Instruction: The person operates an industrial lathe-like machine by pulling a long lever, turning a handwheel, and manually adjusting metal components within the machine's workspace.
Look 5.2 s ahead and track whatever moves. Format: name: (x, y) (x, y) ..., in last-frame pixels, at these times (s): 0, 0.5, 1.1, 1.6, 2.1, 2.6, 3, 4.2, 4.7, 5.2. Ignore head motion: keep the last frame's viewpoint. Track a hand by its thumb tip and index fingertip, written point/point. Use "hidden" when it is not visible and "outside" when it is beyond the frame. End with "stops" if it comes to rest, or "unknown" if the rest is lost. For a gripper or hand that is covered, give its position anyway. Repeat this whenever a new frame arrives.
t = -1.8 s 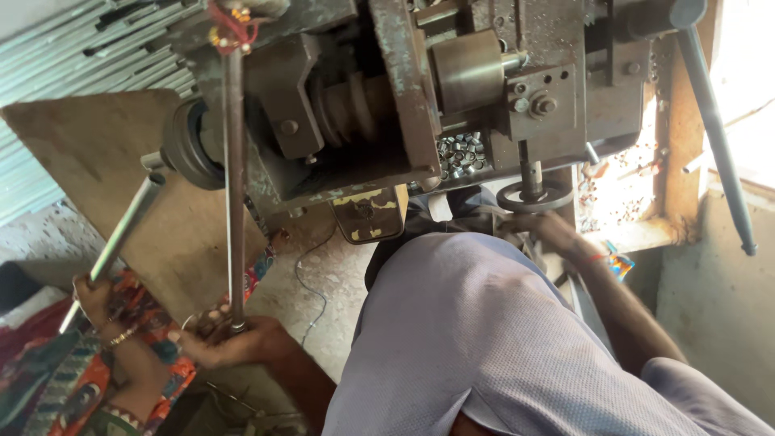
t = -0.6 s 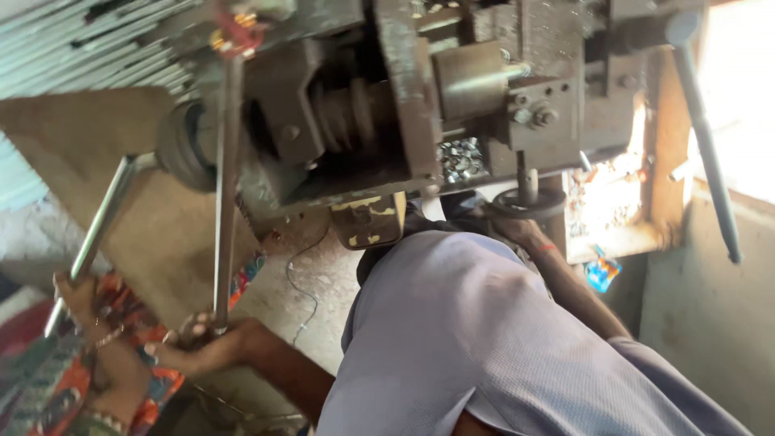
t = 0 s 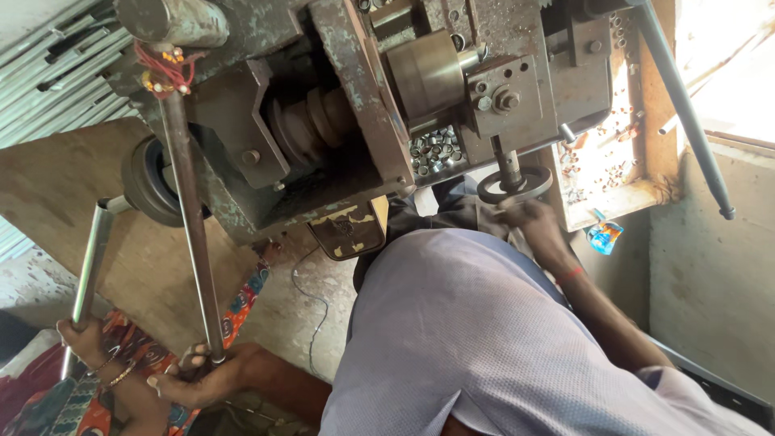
left hand: (151, 387)/(169, 368) (167, 382)/(164, 370) (151, 386)/(171, 368) (184, 363)/(150, 378) (207, 363)/(183, 378) (195, 372)/(183, 374) (147, 391)/(170, 367) (162, 391)/(158, 367) (169, 374)/(149, 382) (182, 377)/(164, 375)
right hand: (506, 193)/(496, 196) (576, 151)/(530, 167) (571, 137)/(514, 162) (490, 196)/(485, 188) (503, 188)/(504, 166) (466, 194)/(468, 196) (519, 190)/(511, 184) (571, 140)/(516, 161) (500, 187)/(493, 195) (494, 204)/(493, 204)

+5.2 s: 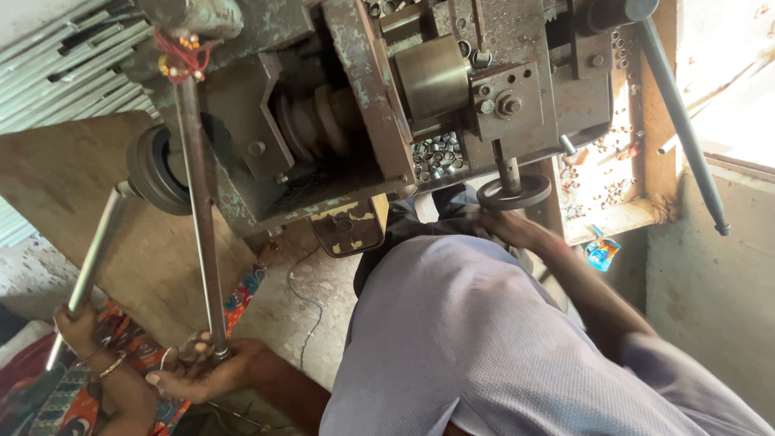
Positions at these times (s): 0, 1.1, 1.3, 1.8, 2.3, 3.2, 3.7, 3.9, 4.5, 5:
long steel lever with red thread: (201, 212) (198, 206) (199, 206) (197, 205) (196, 204) (215, 204) (196, 207) stops
left hand: (172, 369)/(154, 367) (151, 376)/(157, 357) (146, 378)/(160, 353) (145, 377)/(161, 351) (144, 375)/(159, 350) (195, 365)/(181, 367) (139, 376)/(158, 350) (153, 366)/(152, 359) (154, 367)/(148, 359) (165, 363)/(137, 363)
right hand: (493, 212)/(492, 212) (527, 188)/(508, 198) (578, 166)/(537, 177) (578, 153)/(530, 172) (573, 152)/(522, 172) (511, 193)/(509, 173) (513, 204)/(506, 198) (502, 197)/(499, 196) (583, 158)/(534, 184) (568, 164)/(524, 181)

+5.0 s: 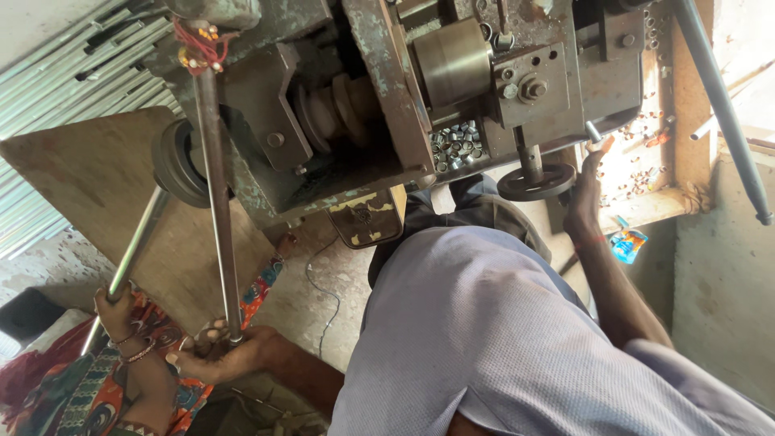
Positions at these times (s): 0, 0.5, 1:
long steel lever with red thread: (219, 200) (217, 200) (237, 203)
left hand: (191, 351)/(165, 350) (190, 357)/(172, 352) (214, 367)/(225, 341)
right hand: (593, 152)/(546, 170) (547, 193)/(538, 200) (526, 183)/(531, 167)

